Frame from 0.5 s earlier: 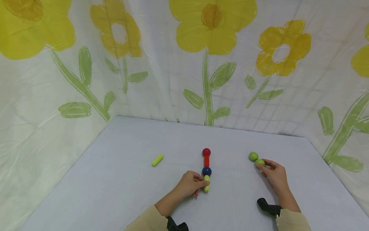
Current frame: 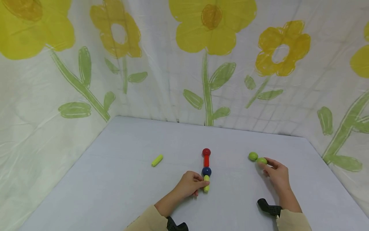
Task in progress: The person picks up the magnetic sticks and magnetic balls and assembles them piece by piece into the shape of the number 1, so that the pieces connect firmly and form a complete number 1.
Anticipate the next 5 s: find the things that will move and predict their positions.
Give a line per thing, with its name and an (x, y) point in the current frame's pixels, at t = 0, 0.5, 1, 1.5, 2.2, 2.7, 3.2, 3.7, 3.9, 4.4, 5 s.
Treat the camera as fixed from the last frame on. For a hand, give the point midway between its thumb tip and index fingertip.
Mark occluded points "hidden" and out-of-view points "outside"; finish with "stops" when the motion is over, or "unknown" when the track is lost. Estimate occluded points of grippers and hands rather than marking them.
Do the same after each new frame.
red, blue and yellow magnetic stick-and-ball chain: (206, 171) (207, 171) (206, 169) (207, 166) stops
green magnetic ball: (262, 162) (261, 161) (248, 164) (232, 168) (217, 176) (211, 187) (208, 190) stops
left hand: (205, 184) (205, 184) (205, 182) (206, 179) (206, 177) stops
right hand: (260, 162) (259, 160) (246, 164) (230, 169) (214, 177) (207, 186) (205, 190) stops

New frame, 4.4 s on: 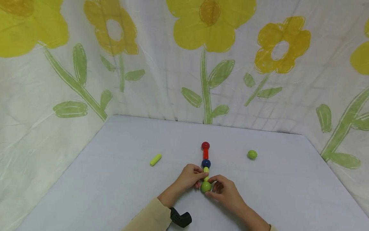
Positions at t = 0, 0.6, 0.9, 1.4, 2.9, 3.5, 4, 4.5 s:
yellow magnetic stick: (156, 160) (156, 160) (156, 160) hidden (157, 160) (158, 158) (168, 159) (181, 165)
left hand: (205, 176) (203, 175) (190, 163) (164, 150) (156, 161) (158, 157) (166, 157) (179, 163)

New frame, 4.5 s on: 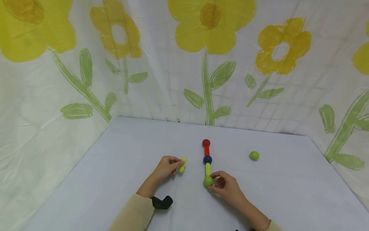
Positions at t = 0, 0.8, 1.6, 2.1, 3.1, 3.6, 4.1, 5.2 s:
yellow magnetic stick: (183, 165) (189, 171) (197, 186) (199, 186) (204, 190) stops
left hand: (181, 163) (187, 170) (197, 184) (198, 185) (203, 189) stops
right hand: (207, 182) (204, 178) (204, 177) (204, 177) (206, 175) (205, 175) (205, 175) (214, 168)

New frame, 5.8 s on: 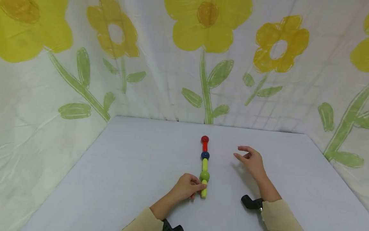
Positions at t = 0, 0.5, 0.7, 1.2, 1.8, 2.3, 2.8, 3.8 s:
green magnetic ball: (252, 154) (252, 154) (252, 154) (252, 154) (251, 156) (252, 158) (248, 160) (233, 172)
right hand: (234, 151) (252, 148) (255, 149) (253, 151) (249, 155) (250, 158) (246, 161) (231, 173)

